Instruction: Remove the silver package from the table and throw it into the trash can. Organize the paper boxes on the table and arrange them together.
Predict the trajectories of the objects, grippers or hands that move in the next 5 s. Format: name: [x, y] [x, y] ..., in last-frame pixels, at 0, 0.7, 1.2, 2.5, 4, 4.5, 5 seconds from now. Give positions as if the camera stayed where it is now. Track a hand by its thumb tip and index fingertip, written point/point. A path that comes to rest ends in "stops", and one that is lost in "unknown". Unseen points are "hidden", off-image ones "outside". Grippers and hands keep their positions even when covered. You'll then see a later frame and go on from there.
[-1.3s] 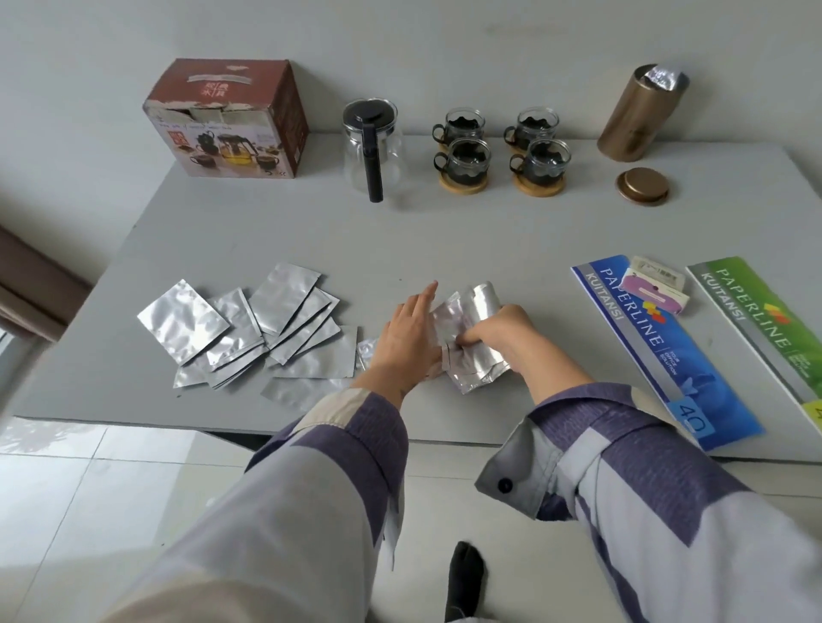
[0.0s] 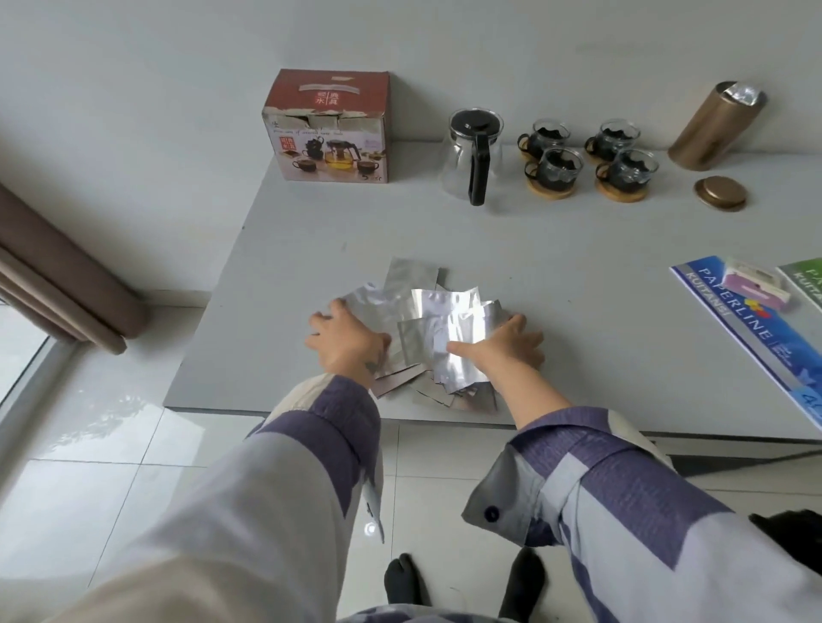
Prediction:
bunch of silver foil packets: [421, 334] [428, 338] [446, 327] outside outside hidden hidden
left hand: [383, 338]/[346, 308] [390, 351]/[378, 329] [421, 325]/[395, 301] outside outside outside [771, 313]/[728, 280]
right hand: [448, 345]/[511, 327] [449, 357]/[494, 328] [464, 343]/[489, 343] outside outside outside outside/[808, 299]

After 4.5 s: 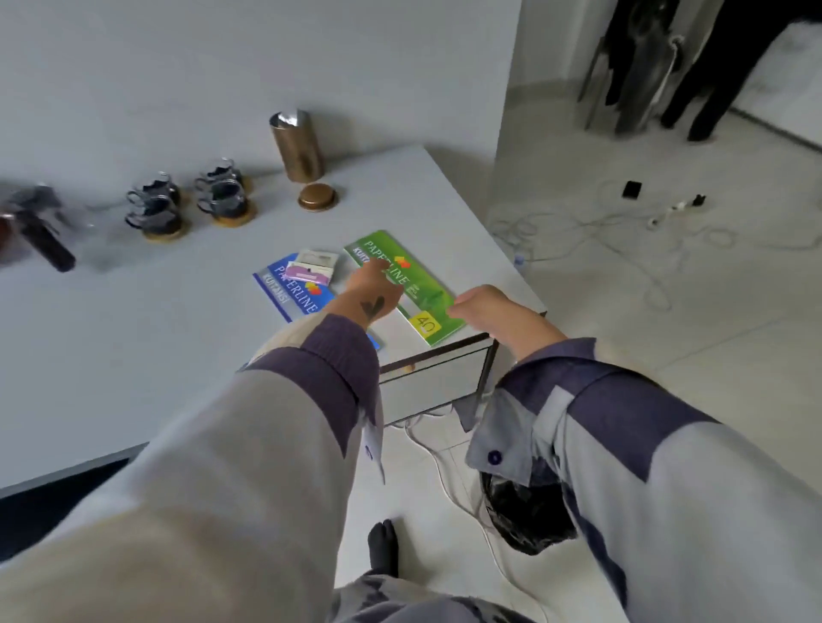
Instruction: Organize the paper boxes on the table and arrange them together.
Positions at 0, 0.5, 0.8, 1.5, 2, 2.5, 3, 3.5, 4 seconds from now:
blue Paperline receipt book: [301, 297] [301, 297] [318, 322] [321, 326] [324, 318] [348, 254] [376, 190] [366, 201] [377, 233]
green Paperline receipt book: [411, 285] [411, 285] [411, 285] [406, 295] [406, 295] [410, 247] [411, 191] [391, 212] [380, 211]
small purple and white box: [312, 266] [312, 266] [306, 265] [370, 259] [368, 257] [382, 177] [394, 133] [377, 158] [363, 157]
left hand: [398, 286]/[385, 264] [295, 291]/[274, 274] [293, 291]/[271, 267] [284, 290]/[263, 261] [291, 275]/[272, 258] [305, 183]/[306, 183] [346, 135]/[344, 135] [343, 159]/[339, 155] [356, 153]/[352, 155]
right hand: [451, 307]/[458, 311] [326, 268]/[331, 270] [298, 274]/[318, 249] [361, 259]/[399, 253] [354, 260]/[387, 248] [371, 176]/[391, 171] [393, 129]/[408, 119] [378, 155]/[385, 150] [367, 151]/[380, 157]

